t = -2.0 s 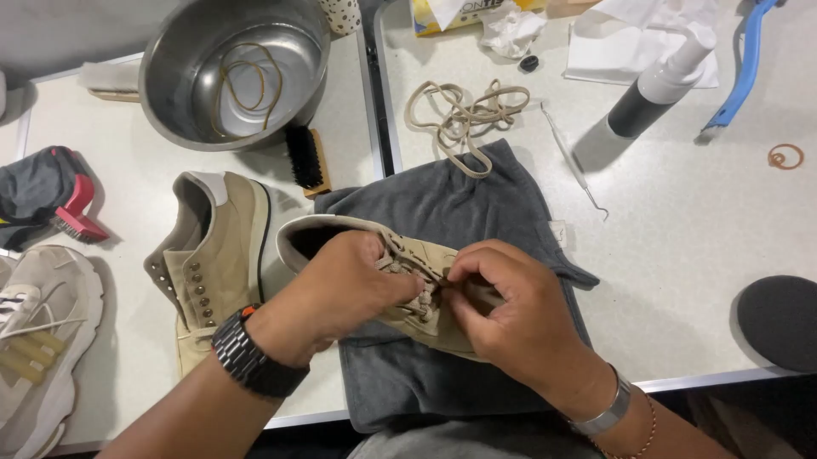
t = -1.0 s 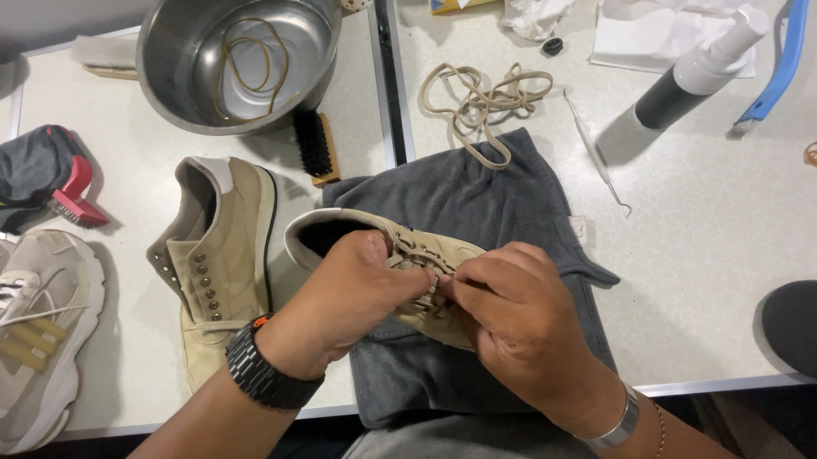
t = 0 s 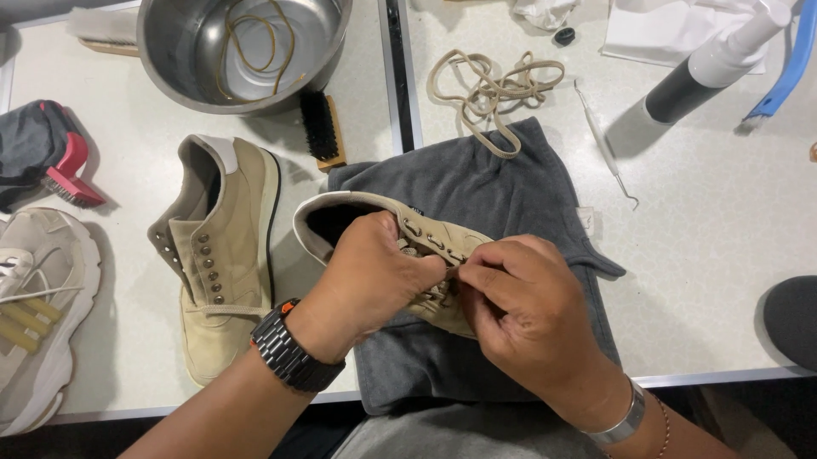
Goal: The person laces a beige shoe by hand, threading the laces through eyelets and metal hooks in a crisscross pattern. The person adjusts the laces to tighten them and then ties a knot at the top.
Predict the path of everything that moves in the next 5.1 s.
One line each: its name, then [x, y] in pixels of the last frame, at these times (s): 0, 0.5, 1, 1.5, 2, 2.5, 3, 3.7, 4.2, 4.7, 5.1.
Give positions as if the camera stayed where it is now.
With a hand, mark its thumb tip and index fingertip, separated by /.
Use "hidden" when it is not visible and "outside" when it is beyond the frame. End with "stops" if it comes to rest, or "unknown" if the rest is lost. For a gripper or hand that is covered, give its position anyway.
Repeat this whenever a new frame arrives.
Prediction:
left hand: [436, 265]/[428, 264] [420, 264]/[409, 281] [396, 261]/[411, 255] [388, 269]/[393, 289] [396, 252]/[400, 252] [418, 253]/[414, 233] [425, 254]/[416, 233] [427, 257]/[427, 229] [420, 256]/[439, 237] [427, 253]/[440, 235] [439, 256]/[431, 237]
right hand: [467, 271]/[459, 277] [467, 271]/[455, 268] [463, 255]/[459, 276] [448, 268]/[448, 273] [450, 266]/[457, 275] [451, 265]/[448, 265] [456, 262]/[460, 276] [450, 264]/[453, 270] [463, 261]/[449, 262] [485, 276]/[469, 270] [470, 275]/[465, 280]

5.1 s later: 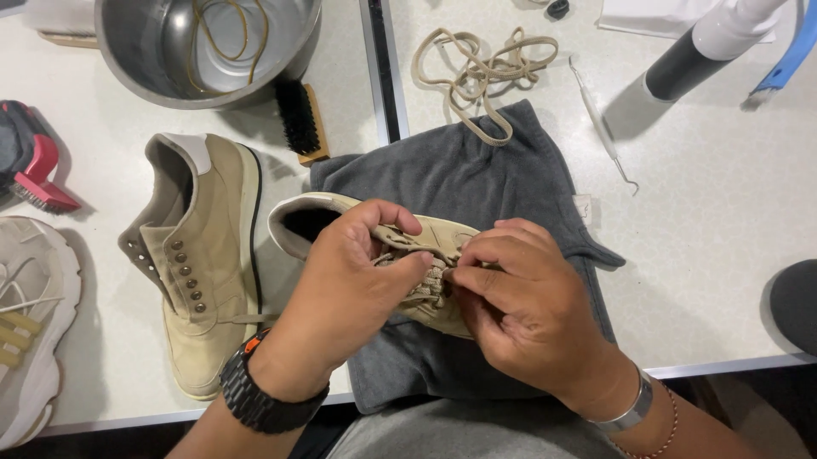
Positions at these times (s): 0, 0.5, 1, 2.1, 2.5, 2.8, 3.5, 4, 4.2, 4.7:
beige shoelace woven in a sneaker: [428, 279] [418, 278] [406, 279] [405, 277] [407, 277] [410, 275] [410, 282] [410, 288] [425, 280] [422, 276]
left hand: [428, 256]/[418, 237] [406, 258]/[430, 234] [385, 243]/[389, 228] [369, 300]/[366, 221] [369, 326]/[354, 319] [382, 355]/[384, 347] unknown
right hand: [460, 276]/[454, 282] [452, 276]/[433, 269] [460, 280]/[442, 267] [463, 295]/[446, 270] [437, 339]/[448, 243] [431, 335]/[445, 242] [432, 334]/[450, 241] [434, 334]/[455, 243] [436, 333]/[451, 249] [442, 337]/[450, 239]

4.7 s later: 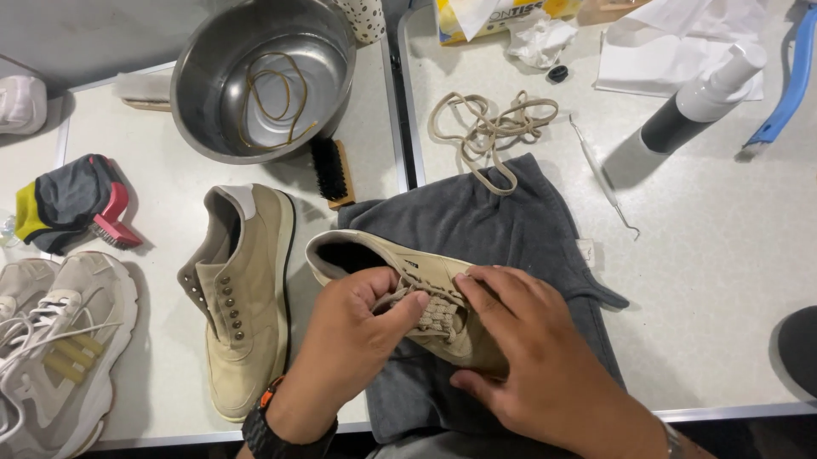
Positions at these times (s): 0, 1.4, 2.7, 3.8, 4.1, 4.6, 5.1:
beige shoelace woven in a sneaker: [433, 312] [410, 302] [421, 307] [436, 306] stops
left hand: [421, 294]/[385, 322] [292, 230]/[287, 237] [410, 270]/[415, 292] [404, 293]/[392, 323] [406, 296]/[411, 278] [412, 278]/[410, 315] [419, 276]/[412, 317]
right hand: [451, 370]/[458, 280] [427, 275]/[422, 285] [431, 279]/[423, 287] [532, 258]/[532, 254] [542, 283]/[540, 286] [587, 314]/[585, 319] [538, 325]/[507, 311]

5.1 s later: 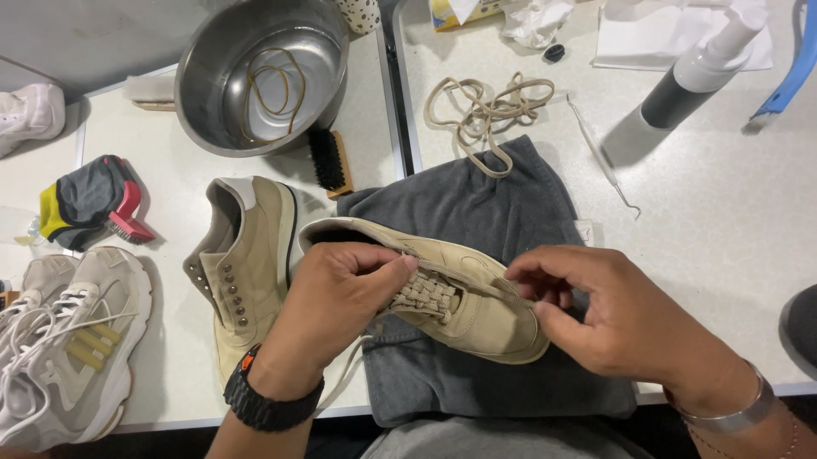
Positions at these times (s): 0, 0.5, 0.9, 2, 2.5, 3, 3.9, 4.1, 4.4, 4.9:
beige shoelace woven in a sneaker: [429, 292] [433, 286] [429, 286] [404, 268] [427, 288] [425, 279] [430, 282] [429, 281] [425, 284] [431, 289]
left hand: [412, 260]/[406, 299] [416, 276]/[401, 303] [408, 287]/[396, 310] [404, 289]/[404, 290] [401, 278]/[414, 272] [412, 270]/[394, 241] [424, 266]/[396, 233] [427, 261]/[398, 236] [422, 266]/[409, 241] [422, 279]/[417, 240]
right hand: [533, 306]/[502, 293] [478, 280]/[476, 282] [433, 271]/[435, 251] [408, 282]/[377, 281] [438, 243]/[379, 244] [439, 273]/[418, 223] [461, 274]/[441, 267] [450, 273]/[441, 267] [439, 269]/[446, 274] [534, 315]/[537, 326]

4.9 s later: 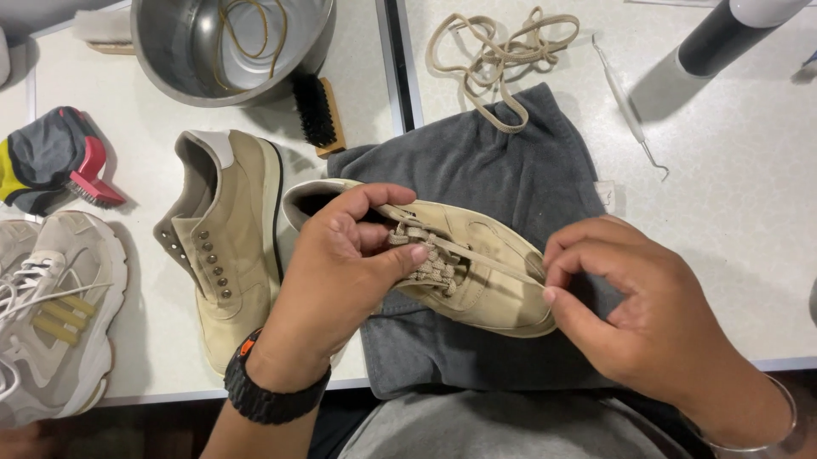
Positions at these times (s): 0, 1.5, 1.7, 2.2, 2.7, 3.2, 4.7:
left hand: [425, 247]/[419, 203] [435, 245]/[428, 207] [435, 247]/[429, 208] [427, 256]/[421, 204] [439, 254]/[431, 206] [439, 246]/[429, 215] [443, 250]/[428, 224]
right hand: [551, 288]/[555, 300] [499, 230]/[489, 242] [469, 249]/[463, 224] [457, 241]/[451, 228] [438, 238]/[450, 221] [486, 250]/[472, 258] [461, 254]/[499, 289]

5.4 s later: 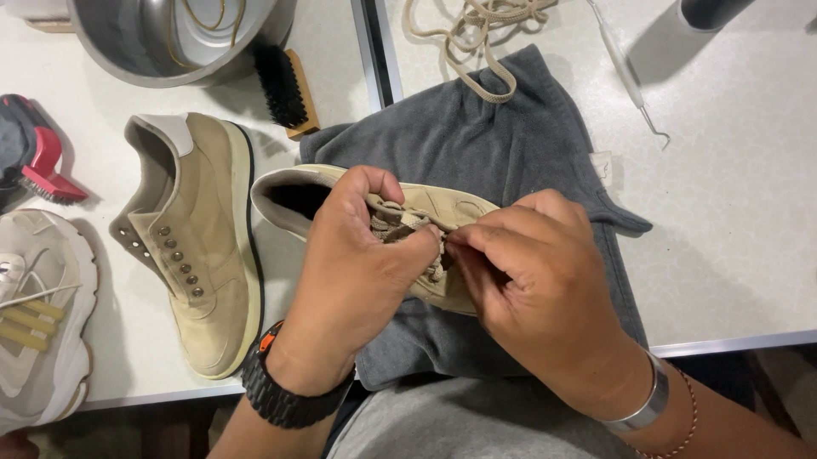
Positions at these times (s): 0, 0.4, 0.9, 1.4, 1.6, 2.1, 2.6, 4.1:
beige shoelace woven in a sneaker: [416, 229] [400, 231] [419, 242] [427, 241] [429, 242] [426, 241] [421, 243] [428, 257]
left hand: [425, 230]/[400, 208] [427, 233]/[400, 210] [407, 248]/[416, 193] [438, 236]/[417, 194] [438, 236]/[415, 200] [438, 235]/[406, 203] [438, 233]/[405, 204] [404, 248]/[423, 199]
right hand: [454, 239]/[454, 246] [448, 230]/[472, 267] [539, 260]/[549, 262] [562, 283]/[569, 286] [557, 278]/[566, 294] [523, 293]/[494, 287] [485, 261]/[466, 263] [447, 245]/[466, 270]

